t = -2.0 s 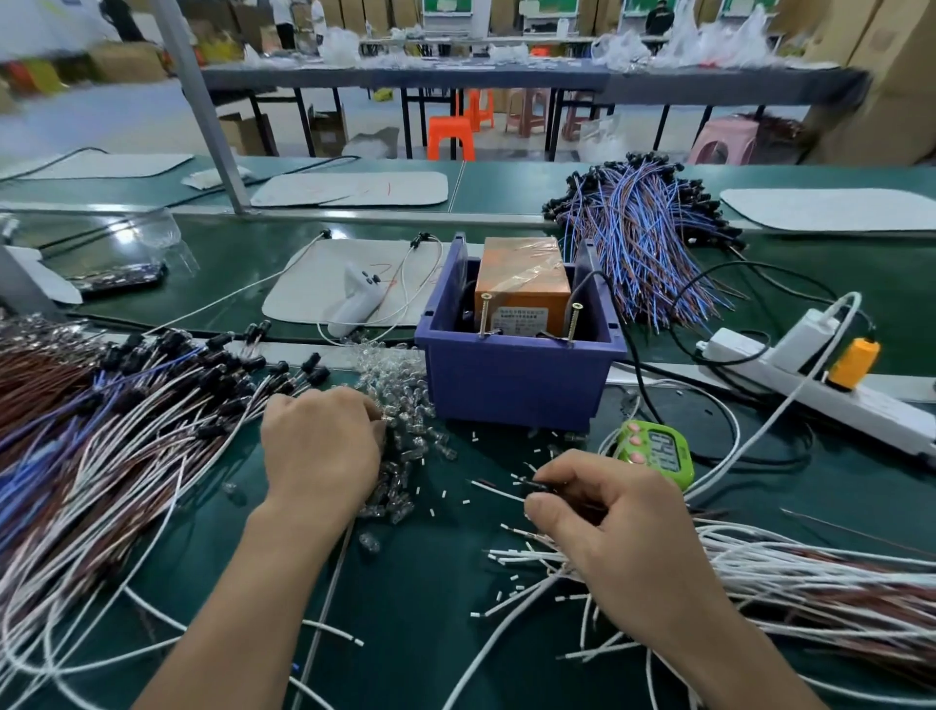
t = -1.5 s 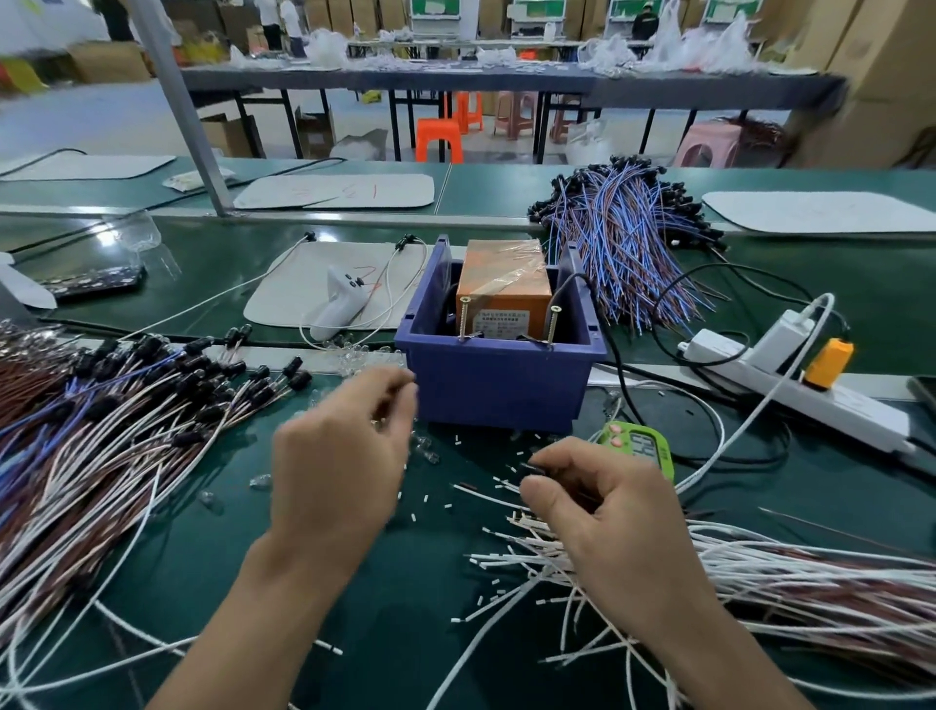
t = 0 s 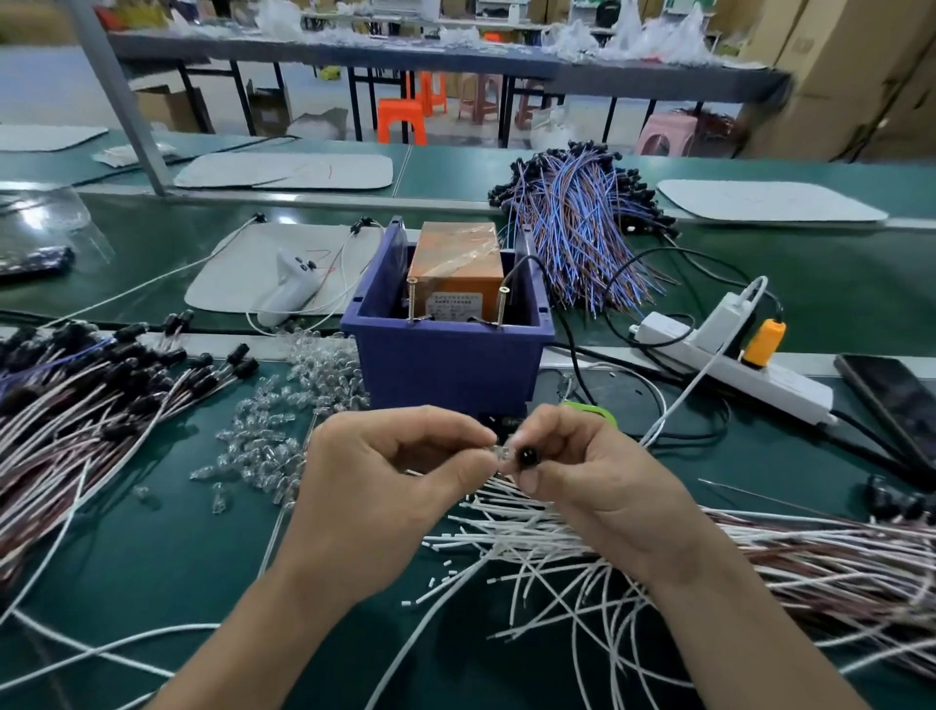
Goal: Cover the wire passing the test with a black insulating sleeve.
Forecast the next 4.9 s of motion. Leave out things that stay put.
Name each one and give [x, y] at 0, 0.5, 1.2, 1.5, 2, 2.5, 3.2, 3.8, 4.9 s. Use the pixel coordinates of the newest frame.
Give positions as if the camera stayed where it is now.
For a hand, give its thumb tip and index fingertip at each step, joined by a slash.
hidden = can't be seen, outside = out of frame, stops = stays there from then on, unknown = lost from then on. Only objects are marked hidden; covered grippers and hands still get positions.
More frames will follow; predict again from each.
white and brown wire with black socket: [528, 457] [513, 461] [506, 457] [508, 460] [494, 490] [489, 497] [496, 466] [495, 462] [564, 444]
small clear bulb: [502, 454] [496, 459] [487, 453] [489, 456] [474, 488] hidden hidden hidden [498, 443]
left hand: [506, 456]/[498, 422] [503, 466]/[497, 428] [490, 463]/[490, 438] [495, 468]/[496, 444] [492, 515]/[469, 476] [487, 531]/[461, 490] [491, 434]/[477, 500] [491, 433]/[461, 492] [503, 453]/[498, 438]
right hand: [511, 484]/[513, 452] [493, 489]/[492, 458] [496, 474]/[486, 447] [494, 476]/[489, 444] [479, 511]/[470, 474] [471, 518]/[467, 487] [484, 488]/[471, 460] [481, 482]/[468, 453] [556, 478]/[543, 439]

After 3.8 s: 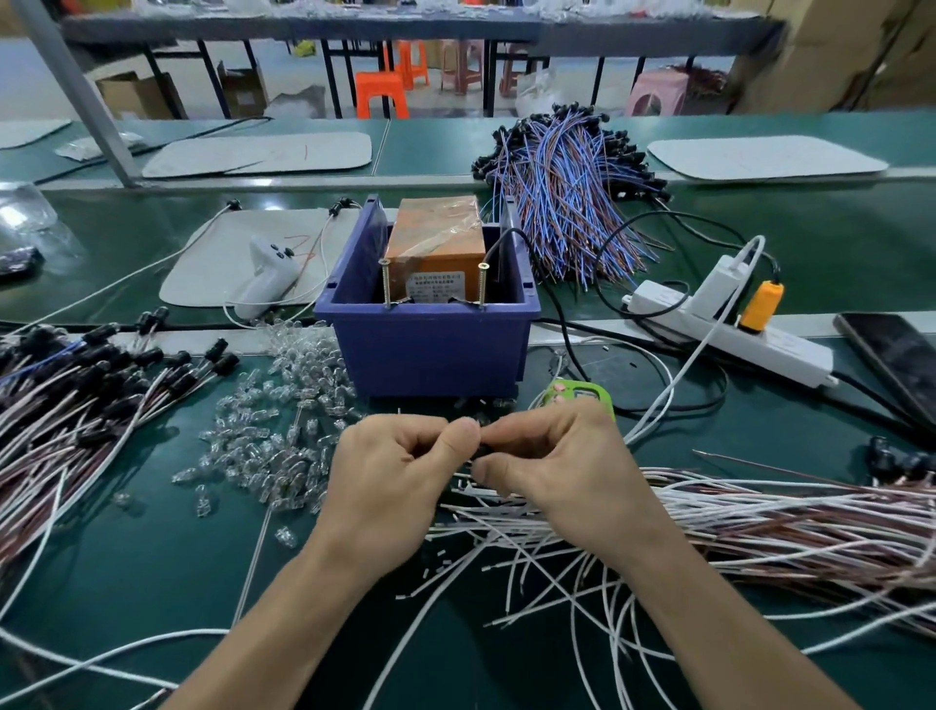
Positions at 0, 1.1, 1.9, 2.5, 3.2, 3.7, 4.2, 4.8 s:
white and brown wire with black socket: [484, 448] [551, 428] [528, 450] [494, 413] [483, 430] [489, 437] [487, 438] [519, 441]
small clear bulb: hidden [483, 430] [495, 448] [470, 416] [461, 421] [462, 425] [454, 417] [465, 419]
left hand: [478, 418]/[451, 480] [488, 440]/[483, 424] [501, 452]/[494, 433] [465, 410]/[464, 416] [460, 418]/[461, 411] [461, 430]/[461, 415] [455, 423]/[456, 403] [463, 422]/[461, 386]
right hand: [471, 469]/[456, 440] [542, 465]/[529, 423] [502, 484]/[520, 442] [488, 436]/[475, 407] [482, 451]/[491, 454] [492, 437]/[490, 455] [492, 434]/[491, 449] [501, 481]/[490, 446]

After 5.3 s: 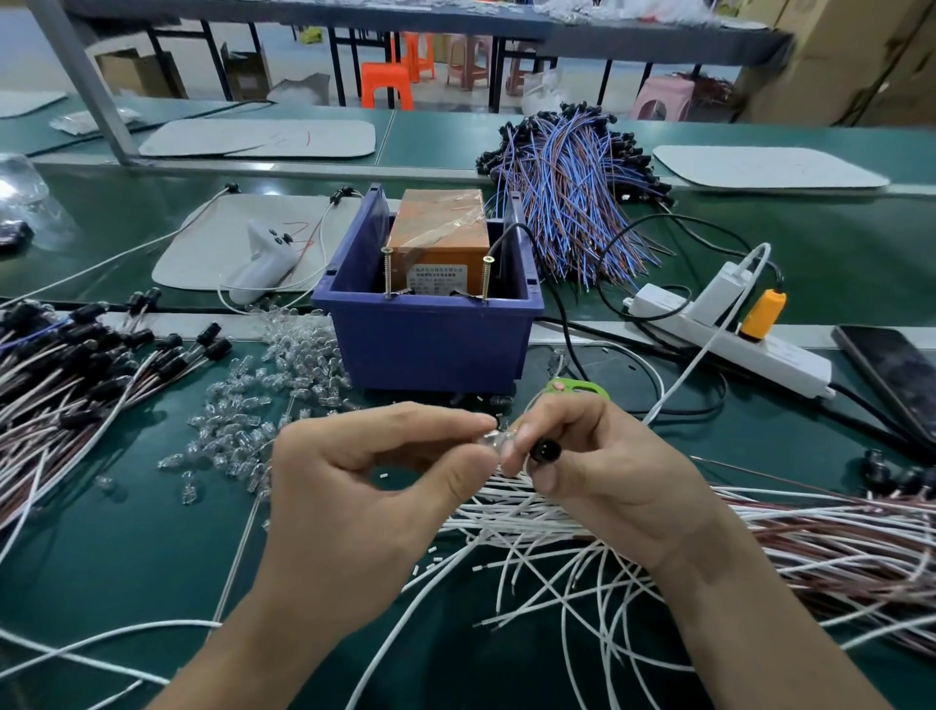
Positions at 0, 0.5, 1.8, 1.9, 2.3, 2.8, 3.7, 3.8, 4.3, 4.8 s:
white and brown wire with black socket: [544, 451] [534, 449] [499, 440] [498, 437] [493, 437] [495, 433] [481, 439] [477, 446] [476, 458] [479, 392]
small clear bulb: [497, 439] [505, 451] [476, 441] [475, 440] [474, 437] [473, 433] hidden hidden hidden [464, 341]
left hand: [498, 447]/[488, 393] [513, 465]/[498, 411] [464, 440]/[478, 452] [461, 436]/[476, 443] [458, 432]/[470, 437] [461, 431]/[474, 434] [469, 439]/[467, 450] [464, 441]/[467, 455] [476, 455]/[468, 462] [504, 468]/[506, 380]
right hand: [519, 474]/[503, 438] [518, 485]/[511, 444] [493, 446]/[481, 423] [492, 444]/[480, 420] [483, 450]/[473, 422] [485, 444]/[480, 418] [472, 453]/[467, 419] [471, 458]/[465, 423] [467, 469]/[464, 431] [468, 377]/[459, 343]

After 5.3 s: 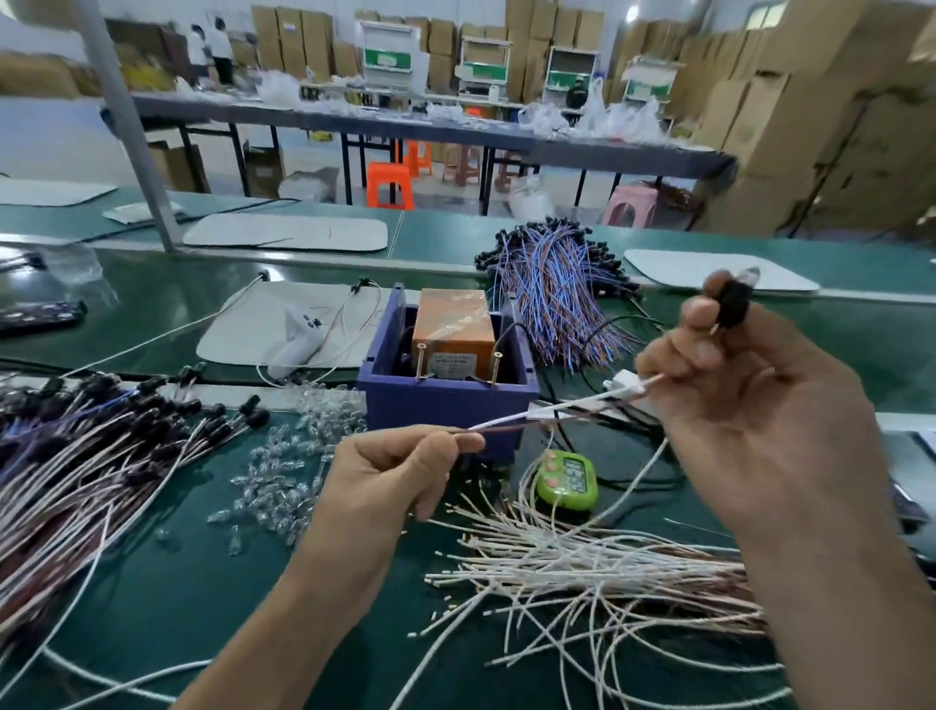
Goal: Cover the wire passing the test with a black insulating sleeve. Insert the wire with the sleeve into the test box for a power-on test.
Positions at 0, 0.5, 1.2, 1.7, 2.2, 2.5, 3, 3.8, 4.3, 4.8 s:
white and brown wire with black socket: [585, 401] [529, 486] [452, 443] [506, 438] [469, 502] [452, 519] [478, 490] [485, 489] [479, 489] [477, 492]
left hand: [449, 435]/[471, 441] [469, 462]/[468, 456] [398, 448]/[403, 438] [310, 413]/[320, 405] [406, 436]/[435, 461] [343, 429]/[377, 446] [350, 415]/[389, 411] [384, 410]/[394, 405] [377, 404]/[378, 412] [375, 399]/[375, 420]
right hand: [716, 309]/[703, 287] [672, 499]/[670, 478] [520, 465]/[504, 475] [549, 455]/[551, 469] [502, 516]/[509, 522] [514, 495]/[509, 502] [524, 389]/[522, 383] [515, 373]/[519, 384] stops

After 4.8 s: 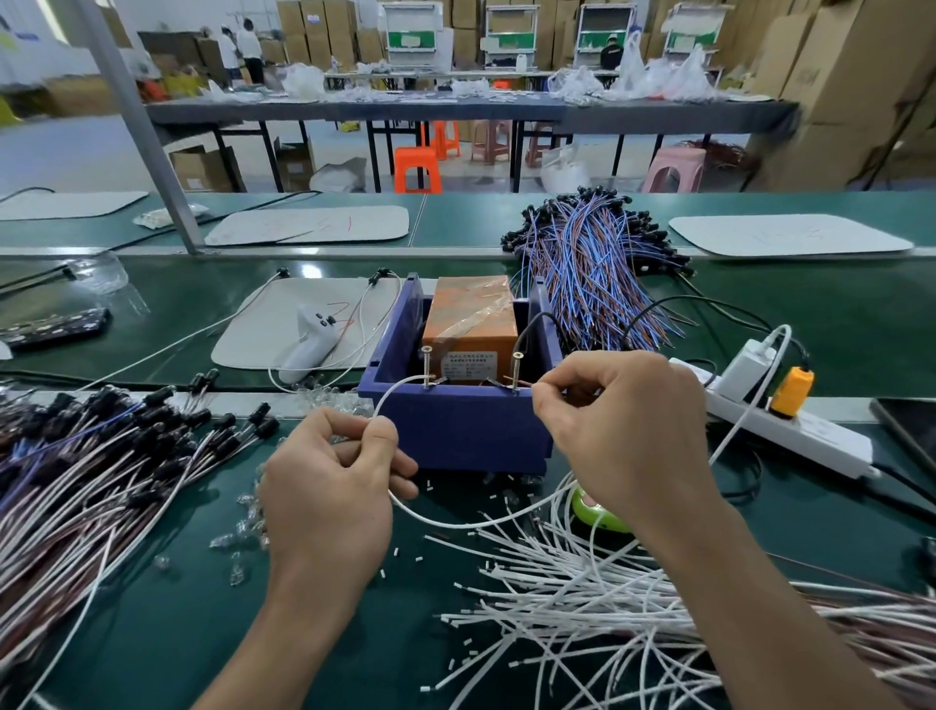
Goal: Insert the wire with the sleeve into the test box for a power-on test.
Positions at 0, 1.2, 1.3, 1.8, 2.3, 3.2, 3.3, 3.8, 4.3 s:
white and brown wire with black socket: [497, 520] [509, 507] [508, 517] [508, 510] [518, 536] [477, 562] [480, 576] [399, 570] [468, 473]
left hand: [378, 411]/[379, 435] [374, 405]/[378, 422] [384, 407]/[387, 424] [377, 407]/[382, 425] [401, 419]/[397, 435] [412, 426]/[411, 441] [430, 436]/[426, 450] [316, 392]/[338, 409] [322, 410]/[353, 421]
right hand: [536, 378]/[539, 396] [539, 375]/[544, 393] [535, 377]/[541, 393] [538, 373]/[543, 391] [536, 373]/[544, 392] [521, 387]/[531, 407] [519, 390]/[525, 409] [405, 597]/[458, 599] [488, 303]/[484, 387]

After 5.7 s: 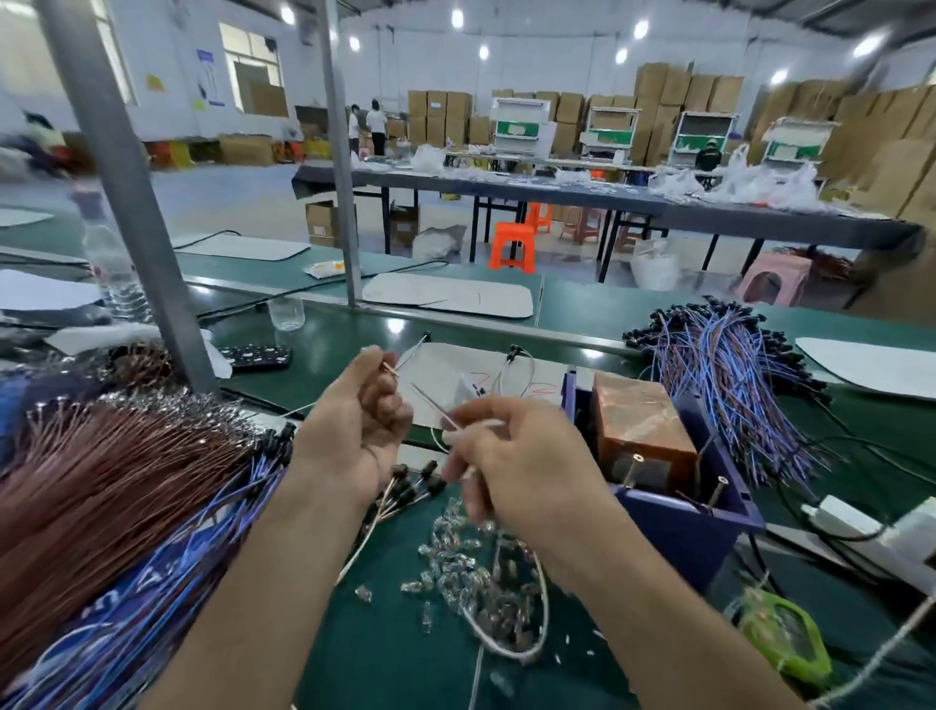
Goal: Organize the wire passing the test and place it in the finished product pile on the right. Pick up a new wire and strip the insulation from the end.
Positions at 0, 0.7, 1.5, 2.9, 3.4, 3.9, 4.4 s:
white and brown wire with black socket: [526, 644] [498, 378] [506, 396] [501, 404] stops
white and brown wire with black socket: hidden hidden hidden [348, 517] [330, 468] [499, 488] [667, 603]
left hand: [387, 352]/[405, 361] [498, 342]/[514, 342] [480, 372]/[486, 383] [317, 531]/[328, 494] [313, 500]/[328, 505] [357, 506]/[363, 490] [632, 592]/[639, 571]
right hand: [465, 438]/[439, 424] [521, 329]/[514, 333] [491, 330]/[493, 328] [349, 515]/[366, 510] [387, 389]/[385, 404] [696, 455]/[688, 452] [664, 628]/[652, 546]

